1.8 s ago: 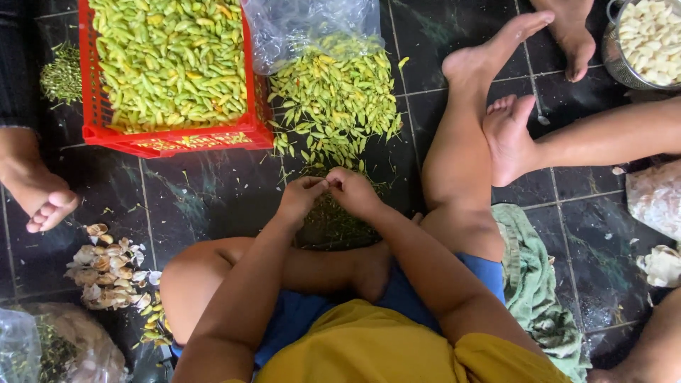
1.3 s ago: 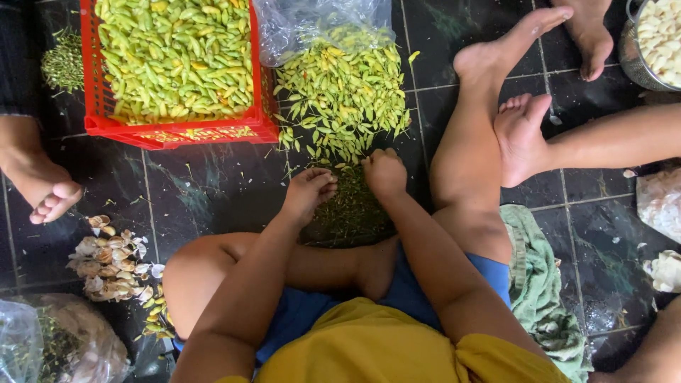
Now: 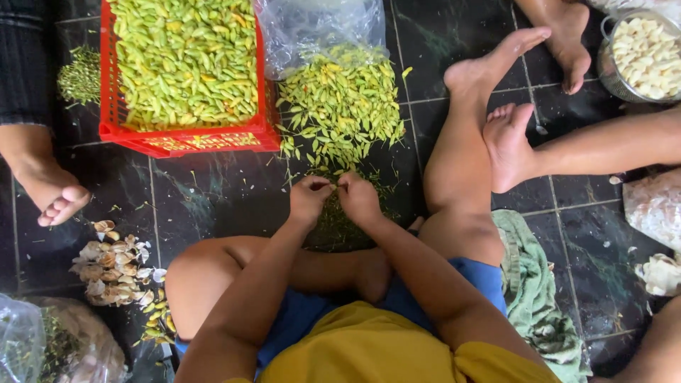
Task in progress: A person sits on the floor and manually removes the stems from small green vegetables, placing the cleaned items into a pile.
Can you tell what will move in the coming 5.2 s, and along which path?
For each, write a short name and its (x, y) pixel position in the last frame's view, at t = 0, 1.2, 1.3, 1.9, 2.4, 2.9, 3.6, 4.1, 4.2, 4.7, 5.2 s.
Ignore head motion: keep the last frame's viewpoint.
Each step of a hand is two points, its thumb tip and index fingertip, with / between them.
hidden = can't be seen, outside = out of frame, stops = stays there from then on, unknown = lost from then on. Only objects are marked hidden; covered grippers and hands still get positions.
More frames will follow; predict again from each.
left hand: (329, 185)/(326, 182) (335, 173)/(332, 175) (335, 176)/(332, 177) (329, 184)/(329, 181) (354, 200)/(345, 195) (344, 207)/(341, 208) (336, 199)/(336, 196) (175, 17)/(136, 1) (230, 55)/(239, 62) (311, 163)/(304, 152) (339, 158)/(335, 154)
right hand: (342, 188)/(341, 185) (344, 178)/(345, 179) (342, 181)/(346, 184) (357, 165)/(355, 168) (348, 181)/(349, 180) (344, 198)/(341, 197) (357, 174)/(356, 175) (354, 179)/(356, 175) (356, 177)/(359, 171) (353, 181)/(359, 171) (352, 164)/(354, 155)

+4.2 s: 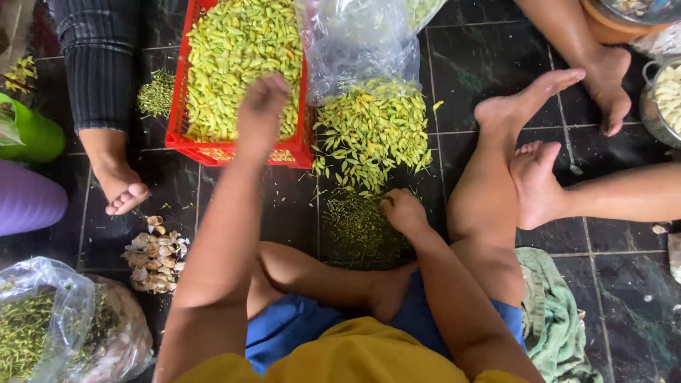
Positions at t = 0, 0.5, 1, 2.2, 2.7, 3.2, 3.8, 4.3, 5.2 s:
handful of green chilies: hidden hidden (372, 181) (362, 214) (363, 215) (364, 215) (361, 217) (364, 218) (370, 220)
left hand: (283, 85)/(290, 91) (343, 184)/(338, 174) (370, 181)/(366, 177) (363, 208)/(361, 211) (363, 204)/(359, 210) (362, 204)/(364, 209) (355, 202)/(367, 207) (376, 227)/(358, 195) (370, 221)/(372, 216)
right hand: (385, 201)/(388, 196) (381, 205)/(388, 196) (382, 188)/(385, 180) (367, 215)/(367, 212) (365, 213)/(366, 213) (370, 212)/(369, 216) (380, 214)/(377, 207) (374, 217)/(371, 217) (392, 209)/(388, 207)

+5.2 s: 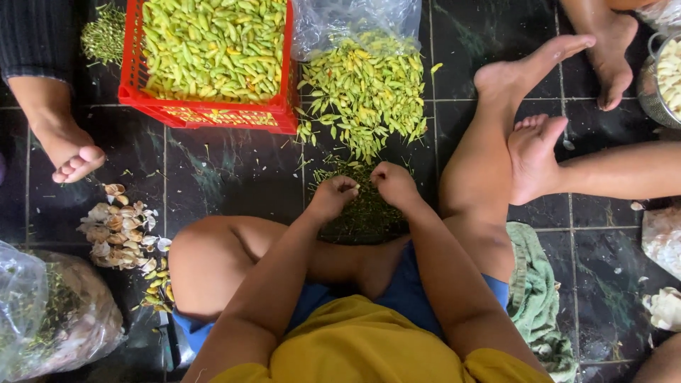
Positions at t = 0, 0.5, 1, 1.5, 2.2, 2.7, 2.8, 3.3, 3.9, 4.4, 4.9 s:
handful of green chilies: (353, 189) (356, 181) (358, 172) (336, 176) (355, 173) (356, 185) (356, 188) hidden hidden (341, 186) (337, 179)
left hand: (354, 191)/(355, 185) (350, 175)/(345, 178) (358, 172)/(356, 169) (336, 171)/(332, 165) (356, 175)/(351, 173) (359, 180)/(352, 176) (361, 180)/(357, 180) (355, 177)/(351, 180) (363, 188)/(359, 185) (341, 171)/(348, 167) (347, 165)/(346, 170)
right hand: (377, 178)/(372, 176) (363, 168)/(367, 167) (366, 168)/(364, 172) (382, 159)/(387, 155) (362, 184)/(360, 181) (369, 184)/(366, 185) (363, 187)/(362, 187) (360, 188)/(360, 182) (362, 180)/(367, 180) (365, 162)/(367, 158) (353, 168)/(358, 170)

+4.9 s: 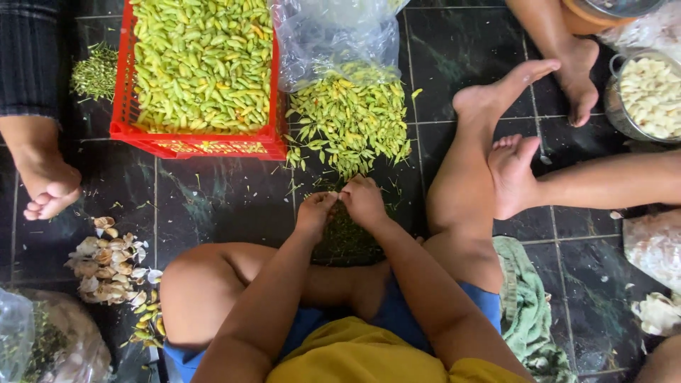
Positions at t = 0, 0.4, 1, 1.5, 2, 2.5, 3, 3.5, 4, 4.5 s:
handful of green chilies: hidden hidden hidden hidden hidden hidden hidden (336, 195) (331, 202) (344, 207)
left hand: (334, 193)/(333, 197) (322, 188)/(322, 186) (302, 116)/(298, 104) (332, 157)/(310, 134) (363, 162)/(359, 136) (328, 134)/(314, 111) (327, 160)/(323, 152) (335, 193)/(332, 186) (335, 206)/(333, 197) (348, 214)/(343, 206)
right hand: (340, 196)/(345, 198) (348, 197)/(360, 207) (352, 204)/(357, 200) (352, 214)/(356, 210) (359, 212)/(364, 203) (361, 205)/(364, 194) (366, 192)/(370, 183) (344, 199)/(344, 192) (352, 207)/(351, 193) (354, 205)/(355, 203)

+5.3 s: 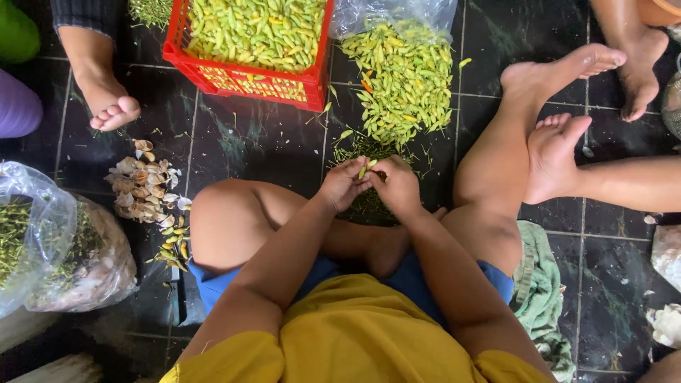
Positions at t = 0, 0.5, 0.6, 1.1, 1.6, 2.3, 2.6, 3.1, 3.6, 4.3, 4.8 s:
handful of green chilies: (363, 170) (370, 164) (370, 164) (360, 177) (355, 175) (348, 173) (343, 158) (333, 129) (323, 96) hidden hidden
small green chili: hidden hidden hidden hidden hidden (397, 177) (387, 172) (383, 180) hidden hidden hidden
left hand: (362, 156)/(369, 161) (369, 162)/(367, 158) (368, 163)/(366, 158) (363, 157)/(369, 165) (377, 175)/(375, 168) (348, 141)/(349, 163) (380, 167)/(373, 175) (379, 173)/(377, 175) (308, 81)/(322, 89) (345, 138)/(343, 135) (376, 159)/(375, 160)
right hand: (369, 174)/(375, 169) (374, 171)/(375, 172) (377, 169)/(376, 172) (374, 176)/(373, 166) (379, 178)/(378, 176) (404, 170)/(409, 168) (393, 181)/(398, 177) (392, 184)/(390, 187) (390, 174)/(387, 173) (395, 157)/(396, 155) (382, 166)/(382, 166)

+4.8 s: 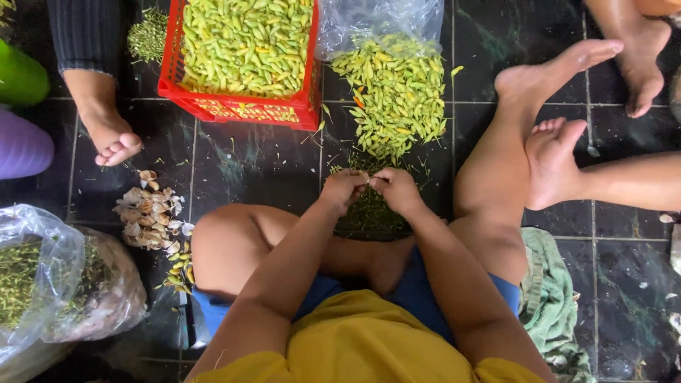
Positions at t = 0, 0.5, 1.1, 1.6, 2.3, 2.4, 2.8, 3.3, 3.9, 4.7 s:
small green chili: hidden hidden hidden hidden (393, 158) (385, 171) (387, 197) (389, 190) (374, 189) hidden
left hand: (366, 176)/(365, 177) (341, 170)/(344, 169) (370, 176)/(369, 170) (373, 186)/(378, 186) (375, 168)/(379, 170) (379, 166)/(384, 169) (384, 190)/(380, 189) (386, 195)/(384, 188) (372, 188)/(381, 184) (376, 176)/(375, 180)
right hand: (373, 184)/(373, 183) (380, 158)/(376, 158) (374, 170)/(376, 173) (392, 170)/(401, 165) (402, 152)/(404, 150) (394, 166)/(397, 164) (387, 188)/(387, 182) (392, 183)/(393, 179) (400, 176)/(398, 169) (381, 185)/(383, 186)

